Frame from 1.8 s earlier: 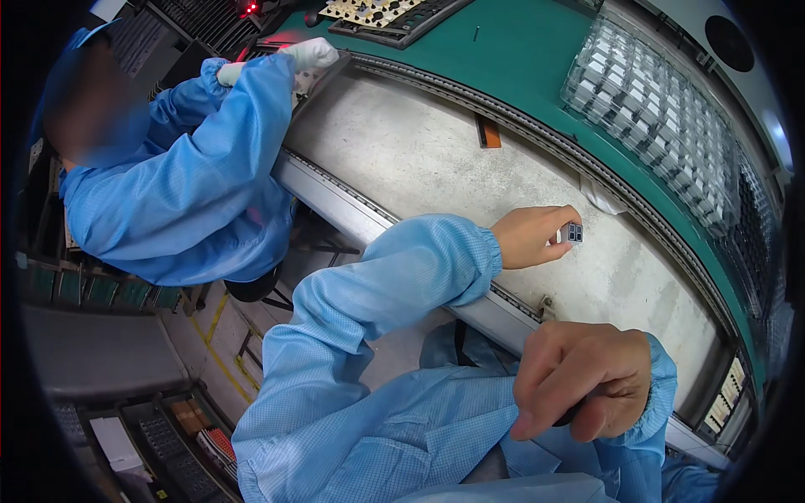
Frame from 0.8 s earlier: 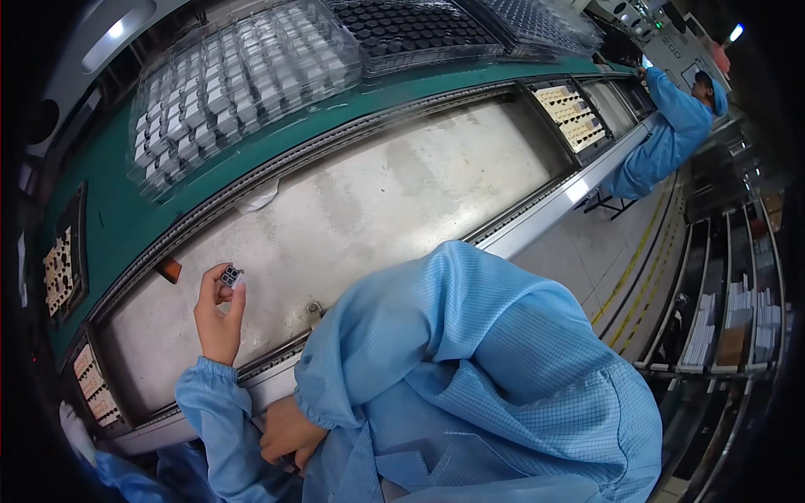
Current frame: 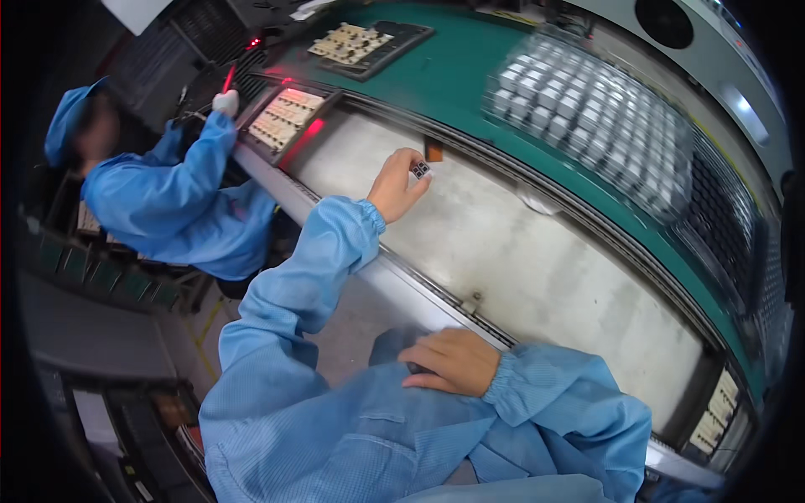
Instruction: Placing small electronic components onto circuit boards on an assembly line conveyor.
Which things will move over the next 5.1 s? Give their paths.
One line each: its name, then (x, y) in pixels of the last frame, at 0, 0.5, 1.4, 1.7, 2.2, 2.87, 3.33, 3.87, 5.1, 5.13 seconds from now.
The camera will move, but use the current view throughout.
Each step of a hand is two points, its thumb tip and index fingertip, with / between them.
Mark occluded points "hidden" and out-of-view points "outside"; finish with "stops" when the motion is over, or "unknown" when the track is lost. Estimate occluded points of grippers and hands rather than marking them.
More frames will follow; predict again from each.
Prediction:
circuit board panel in black carrier: (284, 118) (286, 119) (467, 204) (525, 219) stops
two-digit seven-segment display: (420, 170) (290, 146) (486, 247) (520, 168) (549, 175) (561, 178) (571, 176) stops
round black buzzer: (419, 367) (413, 349) (571, 284) (608, 263) (603, 247) (611, 226) (605, 189) (590, 204) hidden hidden
left hand: (422, 177)/(415, 160) (297, 147)/(284, 142) (481, 270)/(498, 246) (510, 184)/(516, 164) (539, 183)/(548, 171) (557, 182)/(559, 176) (593, 89)/(597, 83) (608, 84)/(607, 79) (533, 199)/(545, 184) (539, 208)/(551, 195)
right hand: (408, 386)/(406, 359) (404, 371)/(402, 345) (459, 343)/(457, 318) (609, 276)/(603, 268) (610, 259)/(598, 253) (609, 245)/(603, 234) (609, 210)/(610, 193) (595, 219)/(594, 205) (575, 202)/(578, 197) (577, 206)/(580, 200)

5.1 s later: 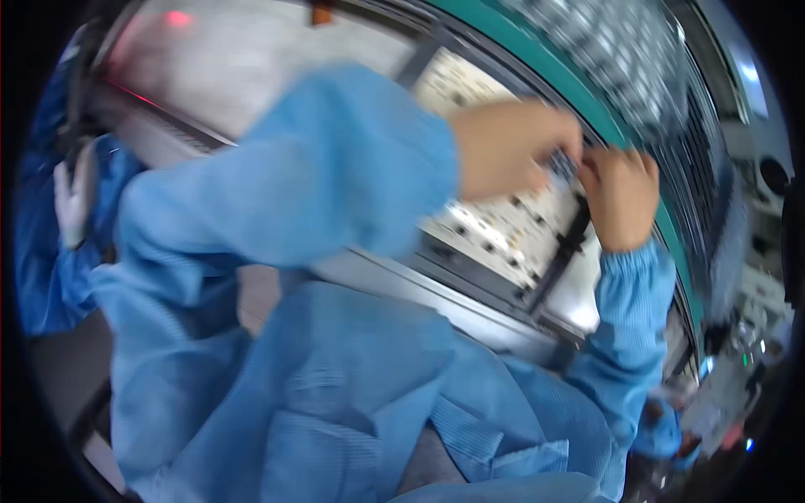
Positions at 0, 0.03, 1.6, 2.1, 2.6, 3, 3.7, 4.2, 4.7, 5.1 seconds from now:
two-digit seven-segment display: (561, 165) (565, 183) (590, 138) (580, 129) (569, 176) (571, 177) (573, 186) stops
round black buzzer: hidden hidden hidden hidden hidden hidden (635, 228) (617, 202) (589, 206) (584, 210)
left hand: (539, 175)/(563, 154) (543, 189)/(566, 170) (546, 140)/(576, 116) (533, 126)/(562, 105) (539, 172)/(563, 162) (549, 164)/(562, 160) (577, 129)/(593, 111) outside (625, 94)/(622, 77) (595, 169)/(589, 156)
right hand: (584, 167)/(589, 158) (586, 174)/(591, 164) (673, 206)/(671, 195) (704, 160)/(713, 164) (707, 169)/(711, 164) (728, 181)/(727, 168) (608, 237)/(612, 208) (597, 216)/(603, 193) (579, 222)/(587, 197) (578, 221)/(588, 200)

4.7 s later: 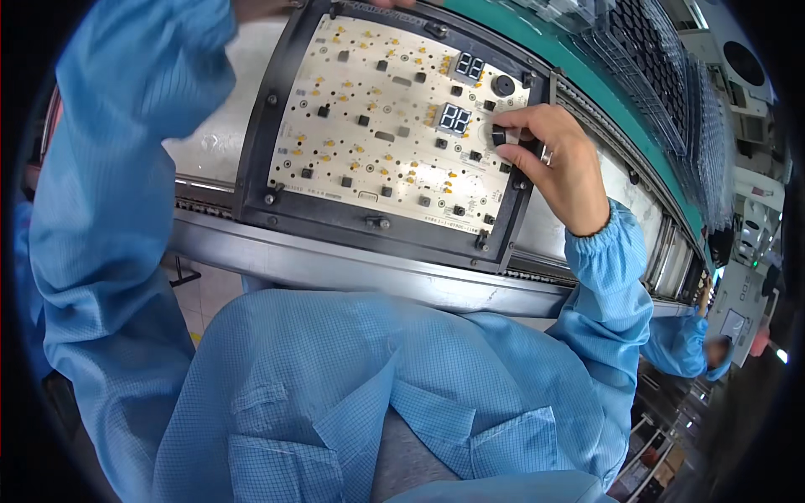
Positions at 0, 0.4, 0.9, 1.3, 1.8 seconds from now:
round black buzzer: (499, 135) (495, 143) (504, 142) (508, 134) (516, 126)
two-digit seven-segment display: hidden (455, 91) (476, 173) (463, 177) hidden
left hand: outside (460, 84)/(459, 68) (454, 178)/(475, 150) (436, 189)/(462, 163) (464, 178)/(485, 153)
right hand: (508, 153)/(504, 120) (505, 154)/(509, 122) (511, 143)/(520, 128) (506, 140)/(523, 118) (640, 113)/(636, 104)

